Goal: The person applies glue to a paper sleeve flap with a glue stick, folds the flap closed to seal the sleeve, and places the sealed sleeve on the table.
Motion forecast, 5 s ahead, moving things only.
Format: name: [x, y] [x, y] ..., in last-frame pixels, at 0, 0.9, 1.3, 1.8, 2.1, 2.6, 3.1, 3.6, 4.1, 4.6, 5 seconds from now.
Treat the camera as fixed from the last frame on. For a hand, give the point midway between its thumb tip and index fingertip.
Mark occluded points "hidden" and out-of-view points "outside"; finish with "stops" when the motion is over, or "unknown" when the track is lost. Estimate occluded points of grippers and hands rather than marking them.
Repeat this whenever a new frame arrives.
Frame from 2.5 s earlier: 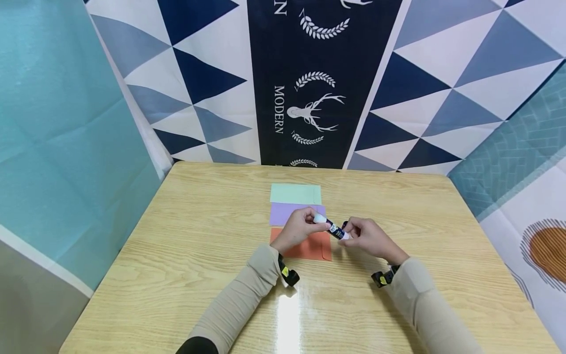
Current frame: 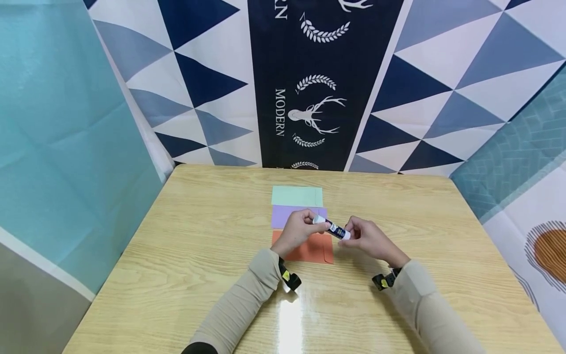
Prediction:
glue stick: [333, 228] [332, 228] [332, 228] [333, 228] [334, 229] [336, 228] [340, 226] [347, 223] [353, 222] [361, 225] [365, 225]
left hand: [335, 227] [332, 226] [333, 227] [334, 227] [335, 228] [337, 229] [339, 228] [336, 226] [344, 223] [355, 221] [360, 225]
right hand: [352, 241] [348, 242] [347, 236] [344, 231] [341, 231] [340, 231] [344, 228] [351, 224] [358, 225] [367, 225] [371, 226]

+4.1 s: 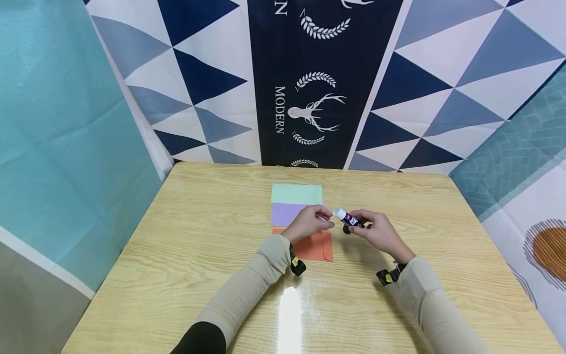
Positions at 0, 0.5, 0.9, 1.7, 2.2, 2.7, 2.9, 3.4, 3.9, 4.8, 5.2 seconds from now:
glue stick: [352, 220] [360, 223] [364, 223] [365, 223] [365, 224] [364, 223] [364, 224] [361, 222] [359, 222] [355, 223] [352, 225]
dark blue glue stick cap: [347, 229] [347, 229] [349, 227] [349, 226] [348, 228] [348, 233] [345, 232] [337, 224] [330, 220] [324, 219] [321, 219]
left hand: [343, 221] [354, 219] [360, 223] [363, 229] [362, 230] [363, 237] [360, 236] [353, 227] [345, 221] [338, 219] [335, 219]
right hand: [357, 223] [366, 223] [370, 224] [371, 226] [372, 226] [371, 226] [370, 226] [366, 225] [365, 225] [360, 225] [359, 226]

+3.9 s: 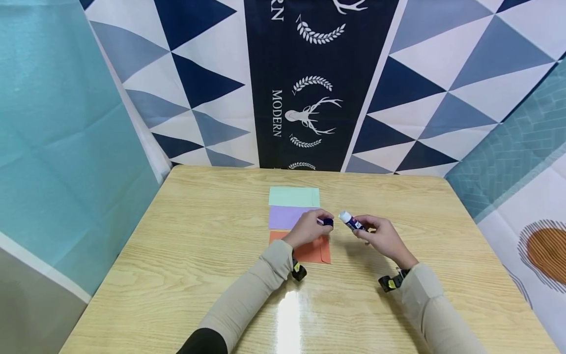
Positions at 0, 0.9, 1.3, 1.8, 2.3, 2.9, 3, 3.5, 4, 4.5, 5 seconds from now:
glue stick: [356, 224] [352, 225] [349, 227] [347, 229] [344, 230] [343, 234] [341, 233] [340, 232] stops
left hand: [343, 223] [335, 221] [333, 221] [332, 222] [333, 225] [335, 228] [335, 228] [334, 226] [333, 228] stops
right hand: [362, 227] [357, 227] [356, 228] [353, 229] [350, 231] [349, 234] [348, 234] [345, 233] [343, 233] stops

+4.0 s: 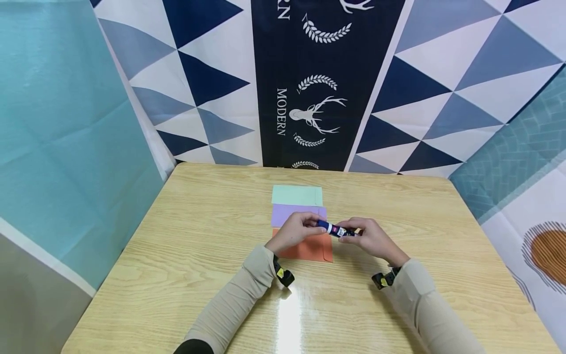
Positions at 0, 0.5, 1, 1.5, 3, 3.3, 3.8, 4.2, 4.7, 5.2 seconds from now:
right hand: [346, 232] [343, 234] [342, 233] [340, 233] [341, 237] [336, 234] [334, 233] [335, 232] [336, 232] [339, 230]

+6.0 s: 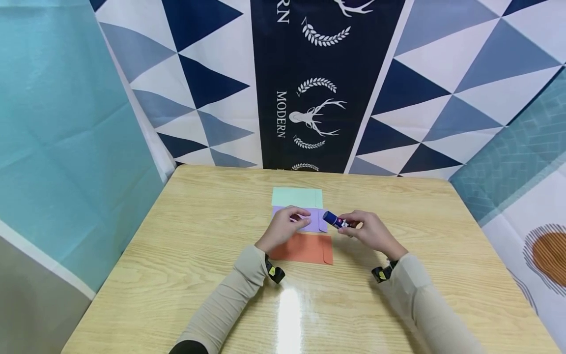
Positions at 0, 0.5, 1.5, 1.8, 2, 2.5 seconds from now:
glue stick: [343, 224] [352, 221] [363, 229] stops
dark blue glue stick cap: [330, 217] [339, 215] [353, 223] stops
left hand: [320, 218] [312, 213] [302, 212] stops
right hand: [347, 225] [357, 223] [370, 230] [371, 232] stops

